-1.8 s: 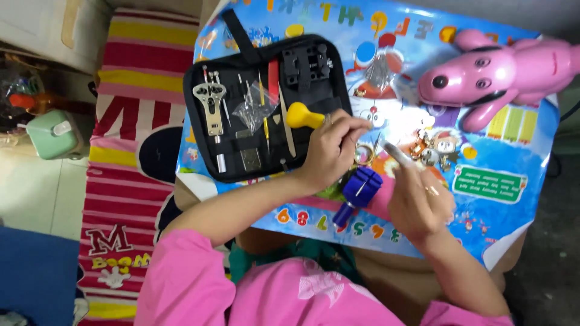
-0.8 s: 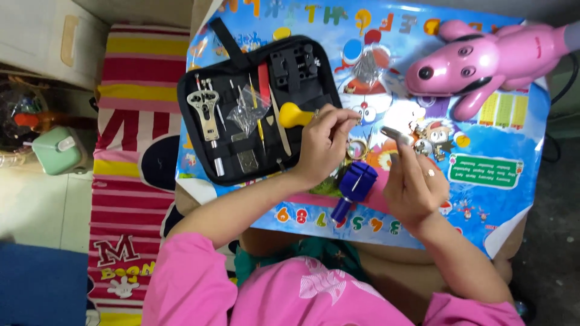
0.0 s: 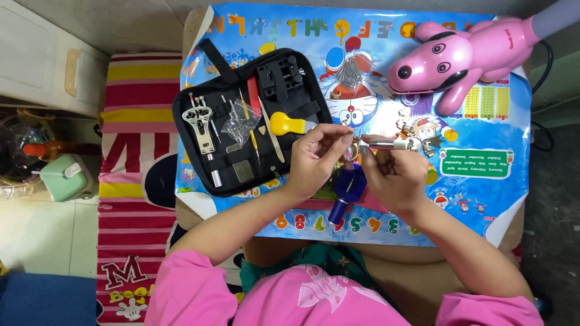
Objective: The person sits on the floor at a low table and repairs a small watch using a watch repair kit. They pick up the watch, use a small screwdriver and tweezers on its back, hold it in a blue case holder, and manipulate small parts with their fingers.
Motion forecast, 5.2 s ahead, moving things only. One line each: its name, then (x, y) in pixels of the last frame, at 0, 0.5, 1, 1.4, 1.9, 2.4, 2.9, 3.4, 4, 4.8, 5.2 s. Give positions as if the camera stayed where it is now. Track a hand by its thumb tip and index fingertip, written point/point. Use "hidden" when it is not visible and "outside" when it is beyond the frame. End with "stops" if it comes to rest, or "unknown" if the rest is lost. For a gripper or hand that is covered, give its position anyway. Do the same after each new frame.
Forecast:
small watchmaker's hammer: (388, 149) (373, 148) (376, 140) (378, 129) (407, 106) (387, 118) (401, 106) (379, 116) (389, 126) (394, 139) (415, 216)
small metal watch band link: (353, 135) (350, 133) (347, 130) (342, 125) (345, 122) (340, 129) (351, 138) hidden hidden hidden hidden
left hand: (348, 137)/(353, 131) (346, 135)/(348, 130) (342, 132)/(346, 128) (334, 126)/(338, 119) (337, 131)/(341, 122) (335, 128)/(334, 123) (353, 141)/(349, 134) (352, 133)/(353, 127) (368, 143)/(365, 139) (372, 203)/(368, 204) (379, 186)/(381, 183)
right hand: (362, 138)/(372, 169) (365, 137)/(357, 134) (369, 137)/(367, 145) (378, 131)/(375, 132) (399, 115)/(396, 112) (377, 127)/(385, 128) (364, 137)/(367, 133) (386, 120)/(384, 117) (374, 138)/(370, 136) (404, 176)/(408, 166) (419, 250)/(423, 242)

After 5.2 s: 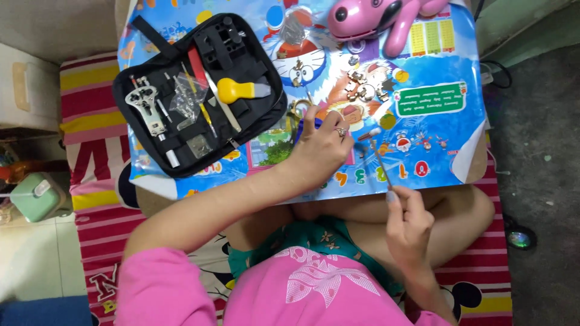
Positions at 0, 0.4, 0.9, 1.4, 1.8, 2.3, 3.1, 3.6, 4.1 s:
small watchmaker's hammer: (382, 167) (382, 168) (378, 170) (377, 160) (377, 161) (369, 162) (379, 164) (360, 166) (372, 172)
left hand: (341, 142)/(341, 139) (344, 141)/(342, 134) (340, 140)/(334, 141) (347, 137)/(344, 129) (350, 126)/(352, 128) (351, 124)/(354, 126) (349, 127)/(343, 128) (354, 123)/(348, 129) (355, 124)/(345, 129)
right hand: (391, 199)/(394, 190) (390, 197)/(394, 188) (389, 196)/(393, 186) (384, 186)/(389, 179) (386, 184)/(385, 175) (377, 187)/(376, 181) (383, 189)/(387, 181) (364, 190)/(366, 185) (374, 199)/(378, 194)

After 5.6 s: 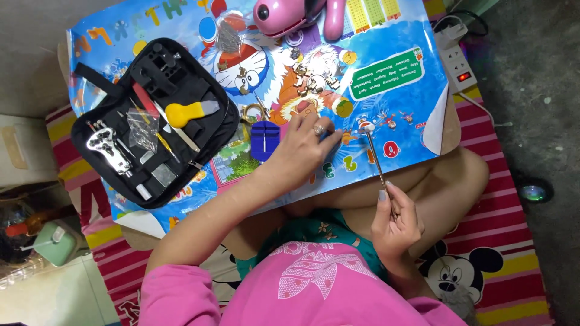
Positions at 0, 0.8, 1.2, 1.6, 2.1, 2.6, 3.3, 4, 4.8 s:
small watchmaker's hammer: (376, 163) (372, 166) (364, 173) (368, 172) (371, 173) (378, 181) (370, 177) (385, 187) (385, 189)
left hand: (325, 138)/(339, 130) (321, 153)/(326, 150) (322, 154)/(325, 152) (328, 156)/(330, 146) (328, 155)/(328, 148) (329, 164)/(334, 148) (328, 162)/(336, 142) (325, 151)/(329, 143) (327, 155)/(328, 148)
right hand: (387, 194)/(388, 185) (381, 194)/(384, 186) (371, 199)/(373, 194) (376, 199)/(377, 193) (378, 202)/(380, 195) (378, 207)/(385, 200) (374, 203)/(380, 197) (385, 214)/(391, 213) (383, 214)/(386, 212)

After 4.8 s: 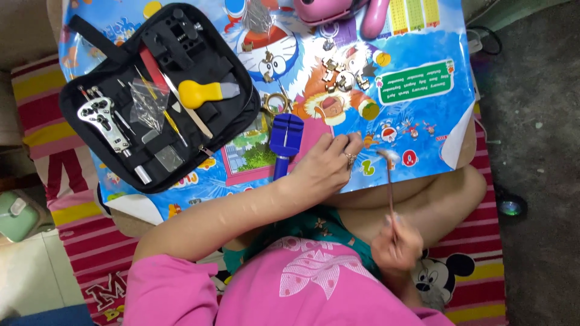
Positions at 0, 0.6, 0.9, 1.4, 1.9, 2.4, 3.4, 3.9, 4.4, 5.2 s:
small watchmaker's hammer: (391, 190) (436, 116) (417, 101) (402, 97) stops
small metal watch band link: (364, 141) hidden hidden hidden hidden hidden hidden hidden (291, 101) (292, 103)
small wristwatch with metal band: (345, 80) (345, 80) (345, 80) (345, 80) (340, 79) (337, 90) (333, 94) (338, 97) (321, 104) (307, 106)
left hand: (349, 152)/(349, 145) (358, 151)/(355, 142) (349, 131)/(349, 126) (294, 87)/(292, 76) (309, 116)/(295, 98) (289, 121)/(277, 79) (292, 107)/(274, 70) (270, 78)/(254, 99) (297, 104)/(285, 102) (303, 114)/(296, 97)
right hand: (390, 216)/(394, 215) (441, 149)/(445, 144) (407, 133)/(420, 122) (358, 78)/(355, 73) (332, 94)/(330, 66) (339, 81)/(329, 70) (342, 70)/(338, 76) (344, 103)/(342, 100) (328, 109)/(334, 106) (293, 103)/(292, 110)

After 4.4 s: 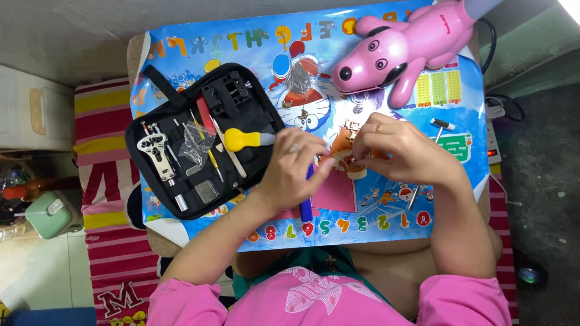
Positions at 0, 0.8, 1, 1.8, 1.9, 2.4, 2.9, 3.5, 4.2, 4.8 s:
small metal watch band link: (330, 155) (333, 159) (335, 157) (333, 156) (332, 156) (327, 148) (322, 144) (314, 138) (324, 139) (319, 137)
small wristwatch with metal band: (354, 159) (344, 165) (341, 166) (342, 165) (340, 165) (332, 160) (332, 160) (333, 163) (332, 165) (325, 159)
left hand: (335, 159)/(325, 155) (340, 169)/(337, 155) (335, 161)/(335, 153) (328, 155)/(329, 155) (328, 156)/(329, 154) (322, 151)/(327, 147) (316, 145)/(322, 141) (317, 151)/(321, 142) (318, 142)/(326, 136) (318, 148)/(327, 137)
right hand: (360, 164)/(366, 164) (336, 164)/(334, 169) (346, 153)/(343, 158) (347, 146)/(345, 151) (343, 150)/(340, 156) (335, 142)/(330, 147) (329, 138)/(324, 139) (331, 144)/(319, 138) (335, 143)/(325, 138) (329, 143)/(318, 133)

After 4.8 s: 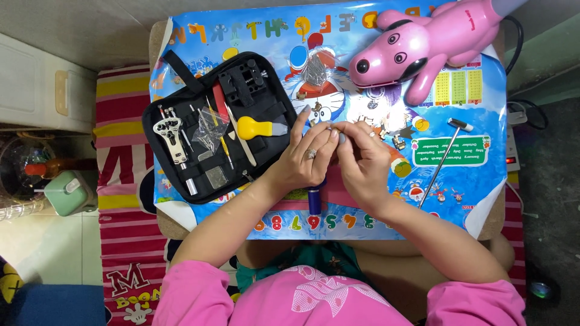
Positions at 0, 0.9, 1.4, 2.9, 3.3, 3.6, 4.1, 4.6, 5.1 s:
small wristwatch with metal band: (336, 149) (334, 145) (336, 144) (343, 151) (340, 152) (350, 155) (373, 152) (368, 148) (366, 151)
left hand: (330, 138)/(340, 128) (327, 135)/(331, 127) (328, 135)/(332, 127) (330, 138)/(336, 129) (327, 136)/(334, 131) (327, 135)/(331, 127) (327, 137)/(326, 129) (332, 141)/(331, 135) (335, 142)/(335, 137)
right hand: (342, 134)/(331, 124) (337, 136)/(329, 129) (340, 132)/(332, 128) (346, 135)/(334, 141) (343, 136)/(333, 146) (345, 131)/(342, 127) (397, 135)/(389, 135) (379, 135)/(376, 136) (375, 140)/(371, 139)

